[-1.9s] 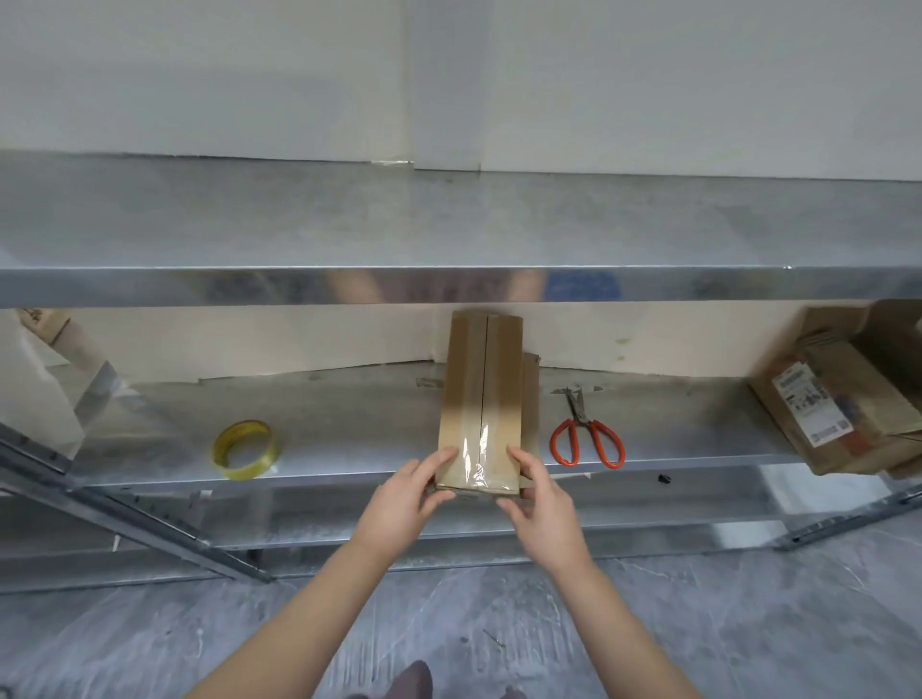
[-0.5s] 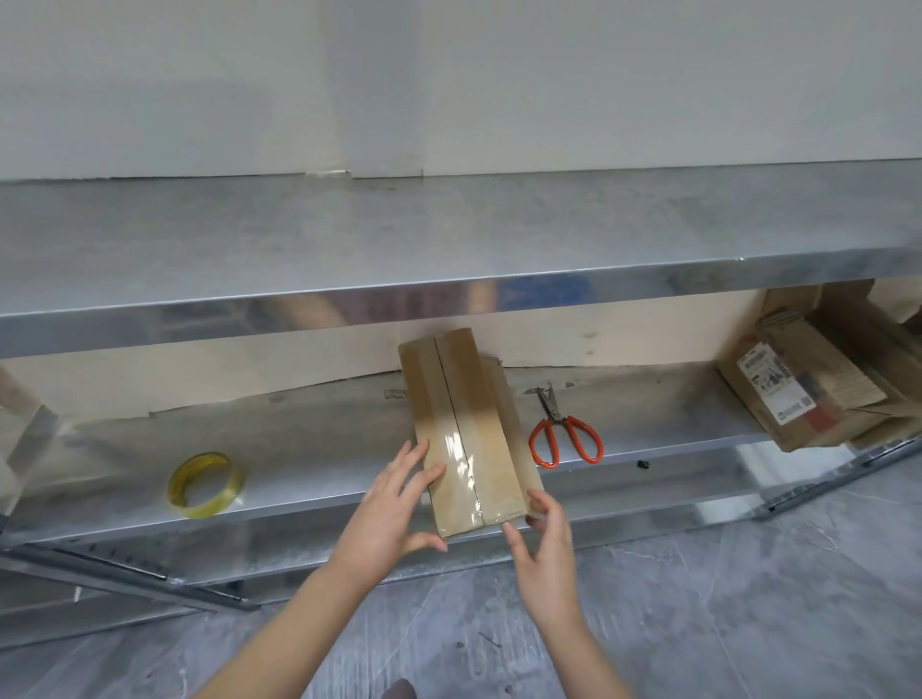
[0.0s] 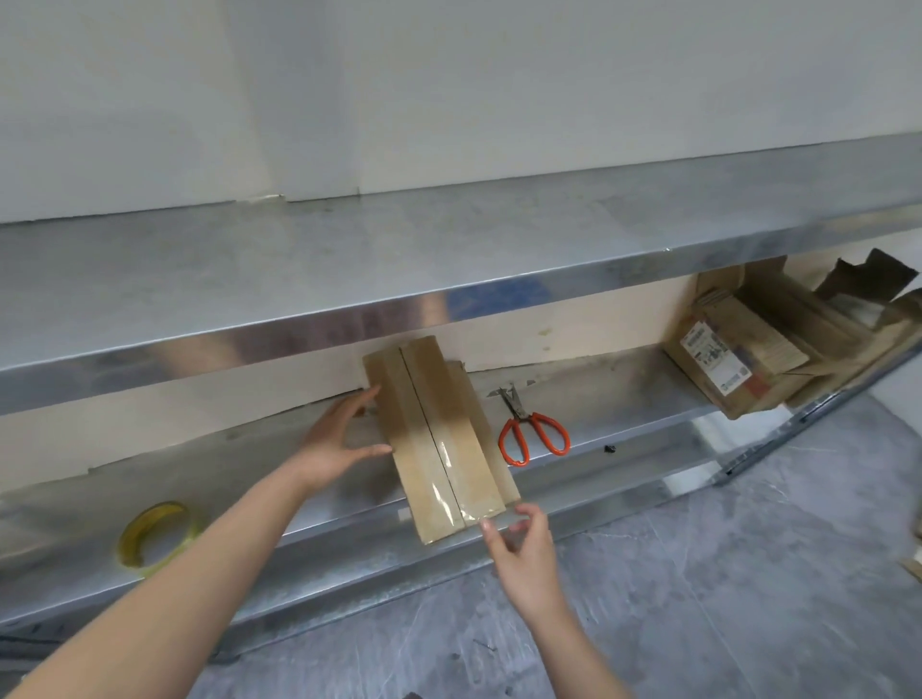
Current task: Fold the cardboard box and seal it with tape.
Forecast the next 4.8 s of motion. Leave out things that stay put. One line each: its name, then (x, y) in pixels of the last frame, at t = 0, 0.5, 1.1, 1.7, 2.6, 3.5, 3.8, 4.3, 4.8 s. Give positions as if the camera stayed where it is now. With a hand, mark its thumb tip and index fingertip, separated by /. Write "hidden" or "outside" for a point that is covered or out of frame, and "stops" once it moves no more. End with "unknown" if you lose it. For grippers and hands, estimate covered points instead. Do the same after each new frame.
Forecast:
narrow brown cardboard box: (435, 440) (434, 438) (406, 466) (409, 432) (390, 448) (371, 448) stops
left hand: (391, 451)/(382, 385) (368, 414)/(367, 362) (322, 553)/(293, 488) (337, 499)/(300, 402) (382, 528)/(347, 457) (309, 571)/(282, 499) (175, 619)/(163, 558) (187, 586)/(174, 562) (153, 594)/(152, 580)
right hand: (479, 523)/(508, 506) (453, 537)/(503, 502) (487, 478)/(500, 444) (423, 493)/(467, 448) (403, 498)/(421, 449) (334, 532)/(320, 496) (224, 584)/(214, 534) (220, 547)/(238, 501) (221, 558)/(239, 509)

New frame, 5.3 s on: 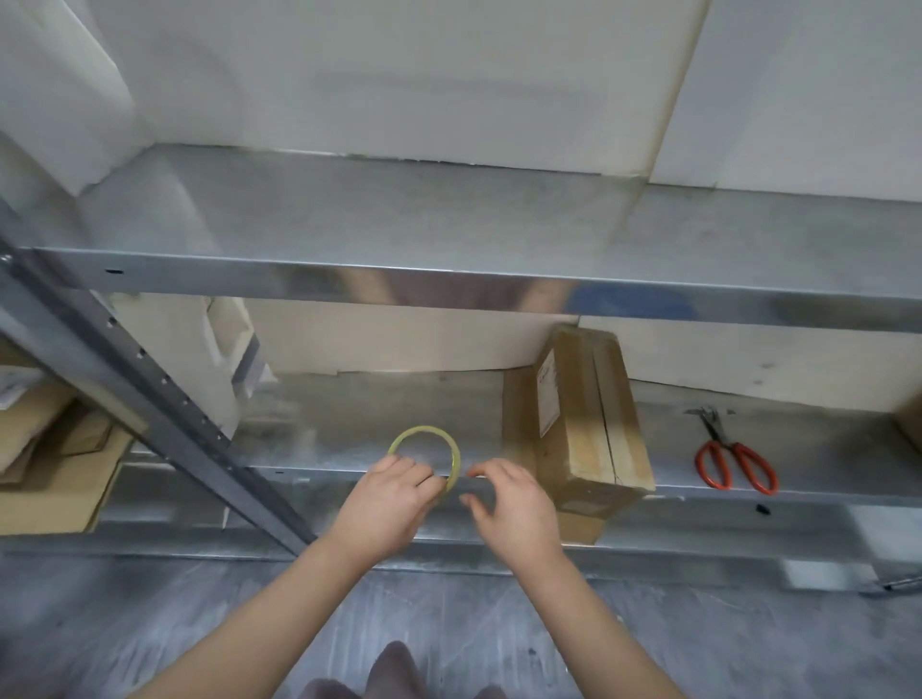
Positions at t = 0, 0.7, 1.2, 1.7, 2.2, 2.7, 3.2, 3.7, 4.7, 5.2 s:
yellowish roll of clear tape: (424, 458) (545, 503) (580, 511) (562, 491) (545, 506) (576, 514) (537, 493) (527, 478) (515, 474) (498, 475)
left hand: (429, 497)/(431, 495) (575, 552)/(565, 529) (608, 542)/(607, 498) (593, 503)/(583, 468) (577, 507)/(563, 473) (610, 508)/(597, 474) (568, 503)/(553, 474) (560, 485)/(544, 459) (540, 486)/(532, 460) (529, 478)/(520, 460)
right hand: (465, 493)/(468, 477) (626, 536)/(622, 532) (662, 517)/(670, 525) (678, 503)/(688, 518) (688, 499)/(703, 512) (724, 510)/(737, 521) (709, 507)/(722, 518) (671, 486)/(676, 495) (609, 482)/(620, 437) (602, 477)/(614, 436)

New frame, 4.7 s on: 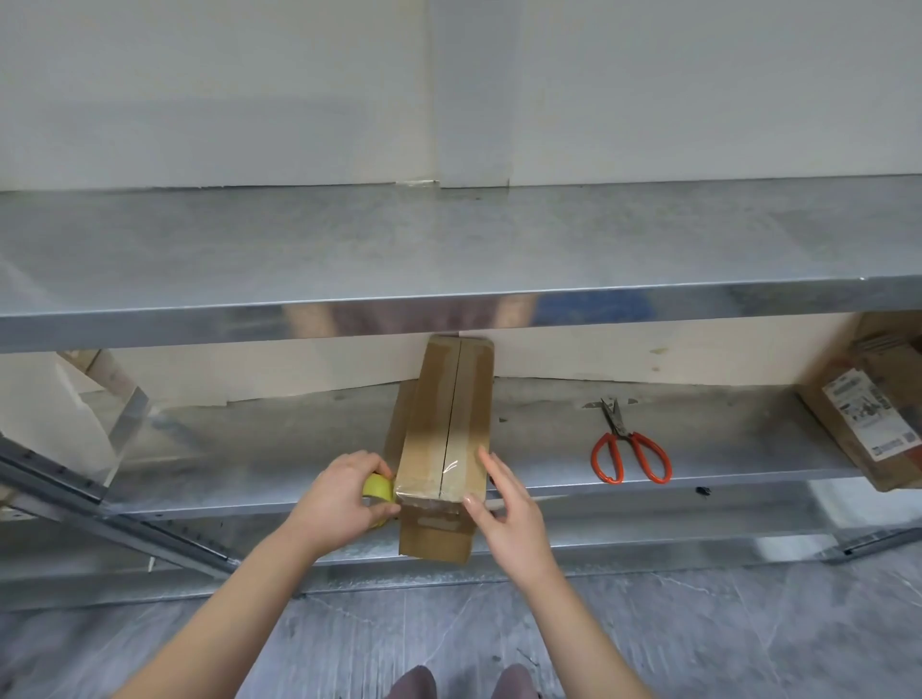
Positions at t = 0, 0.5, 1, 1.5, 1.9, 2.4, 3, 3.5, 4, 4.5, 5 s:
yellowish roll of clear tape: (375, 496) (346, 500) (347, 488) (332, 491) (340, 493) (346, 505) (338, 485) (329, 499) stops
red-handled scissors: (625, 445) (625, 445) (625, 445) (625, 445) (625, 445) (620, 450) (569, 494) (409, 629) (368, 590) (366, 583) (377, 603)
left hand: (400, 506)/(392, 479) (376, 500)/(371, 482) (368, 495)/(364, 469) (359, 511)/(351, 485) (367, 511)/(353, 486) (373, 522)/(366, 491) (362, 505)/(355, 478) (346, 520)/(346, 481) (343, 514)/(342, 479) stops
right hand: (463, 495)/(476, 446) (462, 490)/(471, 446) (456, 491)/(462, 444) (453, 490)/(468, 444) (596, 479)/(608, 451) (616, 474)/(649, 466) (571, 533)/(585, 492) (377, 642)/(399, 613) (350, 580)/(350, 586) (357, 583)/(349, 584) (342, 604)/(384, 588)

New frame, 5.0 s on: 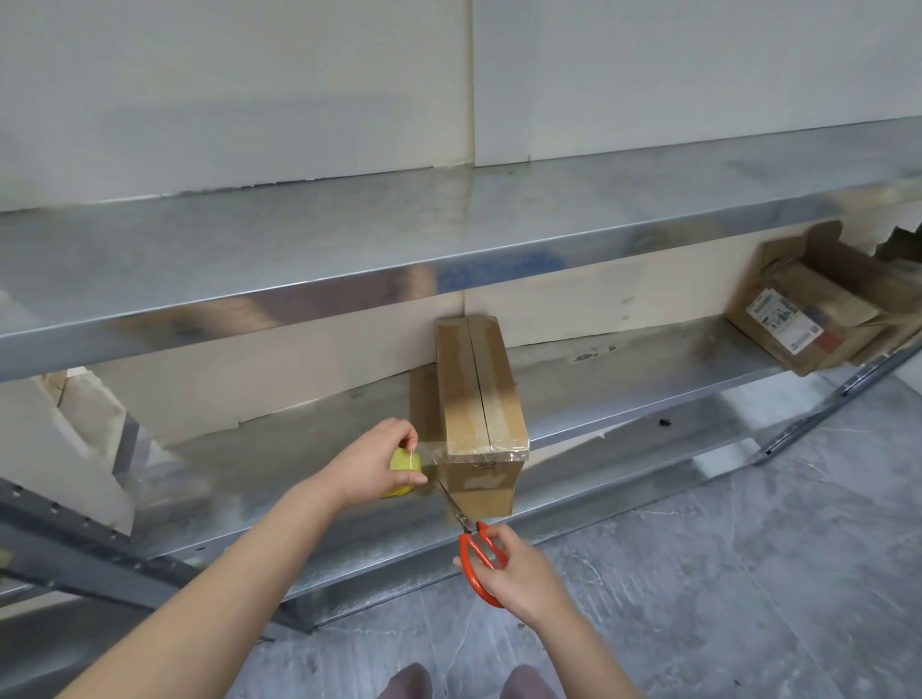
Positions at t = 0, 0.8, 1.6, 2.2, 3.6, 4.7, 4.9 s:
yellowish roll of clear tape: (401, 470) (412, 484) (404, 472) (394, 464) (341, 476) (303, 480) (308, 477)
red-handled scissors: (475, 548) (584, 422) (566, 411) stops
left hand: (425, 479)/(408, 450) (436, 490)/(421, 468) (430, 481)/(414, 458) (409, 468)/(403, 458) (368, 483)/(356, 470) (327, 504)/(313, 478) (332, 506)/(319, 484)
right hand: (452, 551)/(471, 538) (592, 436)/(605, 419) (538, 461)/(543, 419) (482, 432)/(495, 403) (364, 478)/(376, 465) (364, 471)/(373, 480) (372, 468)/(380, 470)

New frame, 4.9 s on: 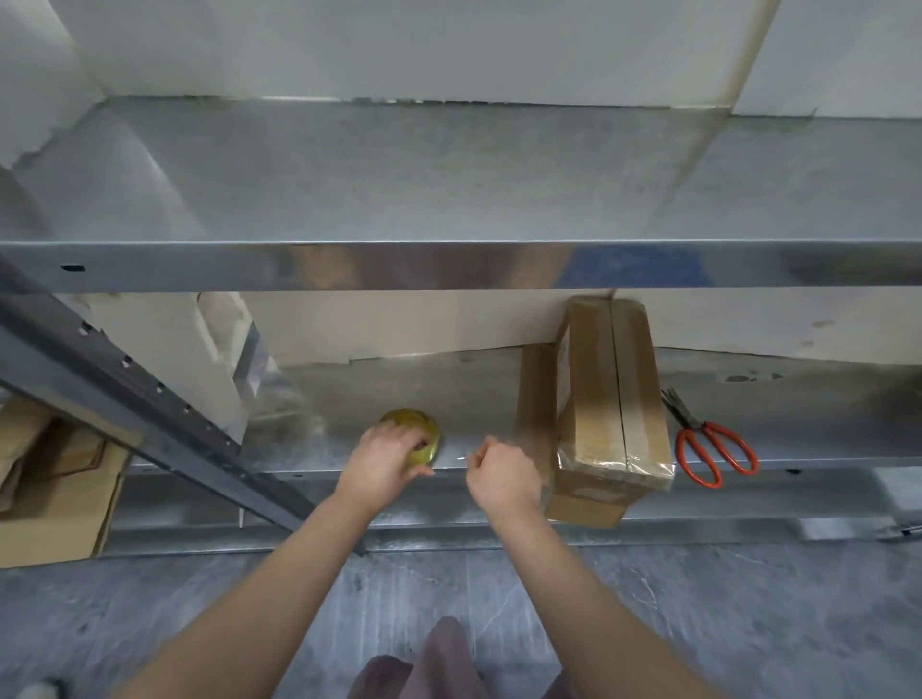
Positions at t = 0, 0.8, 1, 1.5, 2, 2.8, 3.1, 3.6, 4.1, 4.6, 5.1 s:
narrow brown cardboard box: (605, 404) (605, 404) (605, 404) (605, 404) (608, 403) (609, 403) (609, 402) (600, 412) (612, 456) (632, 442) (681, 386)
left hand: (429, 474)/(419, 447) (491, 492)/(486, 439) (543, 513)/(531, 452) (611, 502)/(590, 448) (625, 470)/(606, 434) (603, 473)/(617, 434) (612, 469)/(615, 434) (618, 466)/(589, 409) (632, 477)/(595, 440) (678, 390)/(632, 356) (721, 363)/(697, 326)
right hand: (477, 447)/(482, 450) (503, 506)/(512, 458) (602, 519)/(609, 470) (674, 512)/(679, 465) (645, 477)/(666, 451) (662, 479)/(672, 455) (657, 477)/(671, 455) (649, 472)/(659, 435) (669, 500)/(674, 467) (735, 468)/(727, 432) (838, 392)/(784, 391)

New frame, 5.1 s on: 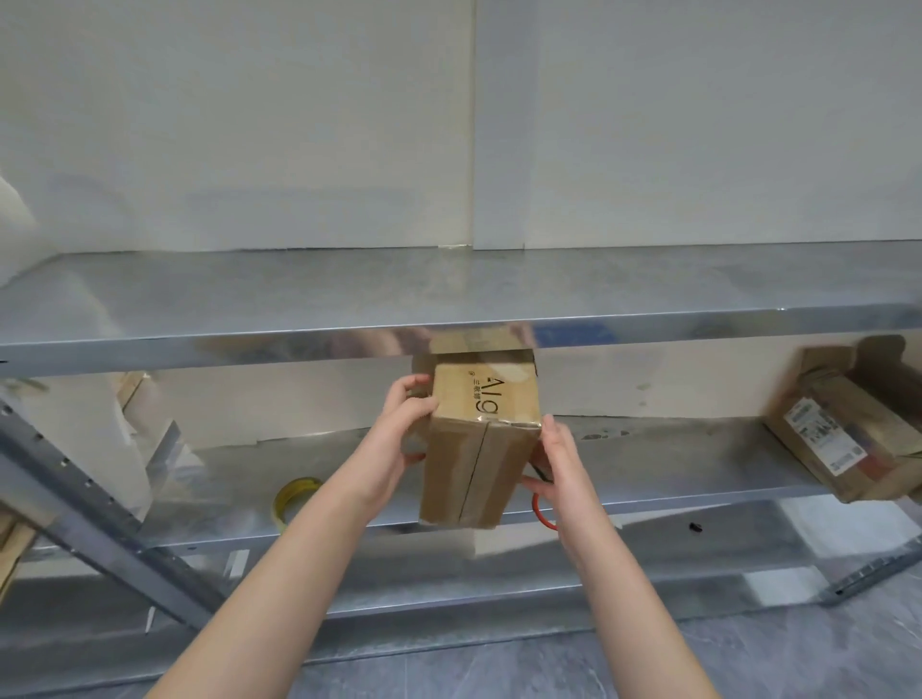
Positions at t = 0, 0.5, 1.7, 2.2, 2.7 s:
narrow brown cardboard box: (478, 432) (449, 466) (647, 483) (869, 481) (847, 436)
left hand: (436, 401)/(440, 381) (445, 499)/(418, 453) (536, 527)/(534, 473) (763, 552)/(741, 492) (864, 514)/(825, 487)
right hand: (537, 420)/(521, 425) (459, 533)/(495, 444) (647, 568)/(696, 493) (890, 568)/(909, 484) (863, 519)/(895, 477)

